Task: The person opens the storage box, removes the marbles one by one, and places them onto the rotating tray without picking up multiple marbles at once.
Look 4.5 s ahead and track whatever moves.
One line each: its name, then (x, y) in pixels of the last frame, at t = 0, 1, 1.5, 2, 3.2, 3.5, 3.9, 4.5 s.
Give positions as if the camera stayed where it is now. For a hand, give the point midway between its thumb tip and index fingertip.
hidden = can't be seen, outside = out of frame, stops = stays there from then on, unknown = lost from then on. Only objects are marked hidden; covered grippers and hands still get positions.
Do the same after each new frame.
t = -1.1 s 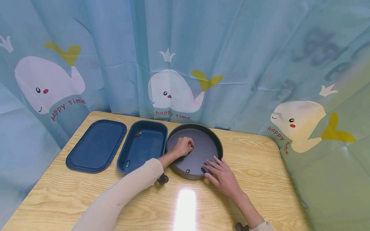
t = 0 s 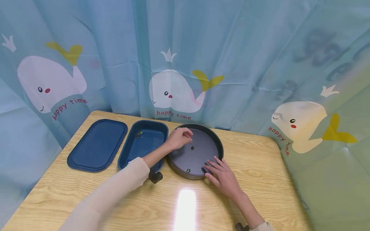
red glass marble: hidden (154, 172) (154, 171) (154, 170) (163, 150) (172, 146) (182, 145) (189, 142)
left hand: (192, 138) (161, 154) (156, 170) (154, 173) (163, 151) (172, 148) (181, 146) (189, 142)

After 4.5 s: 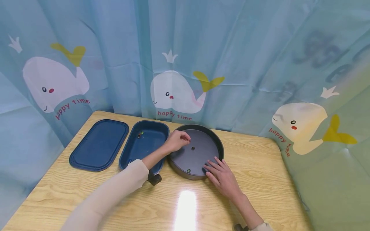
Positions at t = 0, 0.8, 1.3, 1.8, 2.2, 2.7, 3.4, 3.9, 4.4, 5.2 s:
left hand: (190, 142) (195, 143) (194, 143) (193, 143) (193, 143) (193, 142) (190, 133) (177, 130) (153, 130) (144, 136)

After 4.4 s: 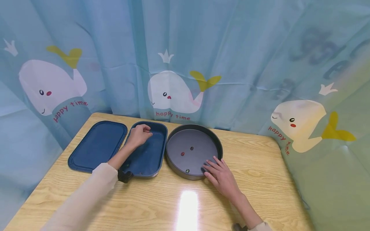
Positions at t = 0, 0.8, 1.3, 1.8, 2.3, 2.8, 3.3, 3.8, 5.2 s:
dark glass marble: hidden hidden hidden hidden (145, 142) (159, 140) (180, 143) (187, 145) (193, 148)
left hand: (151, 131) (142, 136) (141, 140) (141, 142) (145, 142) (160, 139) (180, 142) (187, 144) (190, 146)

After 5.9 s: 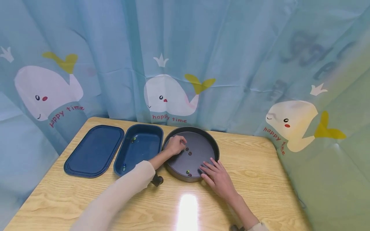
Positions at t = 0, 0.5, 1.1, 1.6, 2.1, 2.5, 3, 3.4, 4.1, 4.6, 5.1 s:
green glass marble: (134, 139) (134, 139) (134, 139) (136, 139) (137, 139) (139, 140) (140, 142) (147, 140) (172, 145) (184, 153) (187, 157)
left hand: (185, 145) (165, 134) (137, 135) (137, 137) (138, 138) (138, 143) (140, 141) (148, 139) (173, 145) (186, 152) (189, 157)

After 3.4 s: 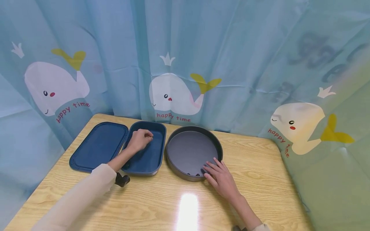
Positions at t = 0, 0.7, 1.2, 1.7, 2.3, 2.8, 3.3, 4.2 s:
green glass marble: (151, 138) (177, 143) (189, 152) (192, 156) (192, 156) (192, 157) (192, 173) (192, 173)
left hand: (152, 137) (177, 144) (189, 152) (192, 156) (193, 157) (194, 156) (186, 150) (137, 155)

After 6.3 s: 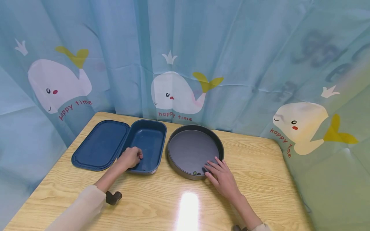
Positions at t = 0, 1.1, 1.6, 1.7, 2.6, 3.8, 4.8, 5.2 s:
dark glass marble: (140, 158) (168, 145) (181, 143) (184, 144) (197, 147) (194, 148) (195, 154) (195, 154)
left hand: (138, 160) (167, 146) (182, 144) (185, 144) (198, 147) (194, 148) (187, 140) (174, 141)

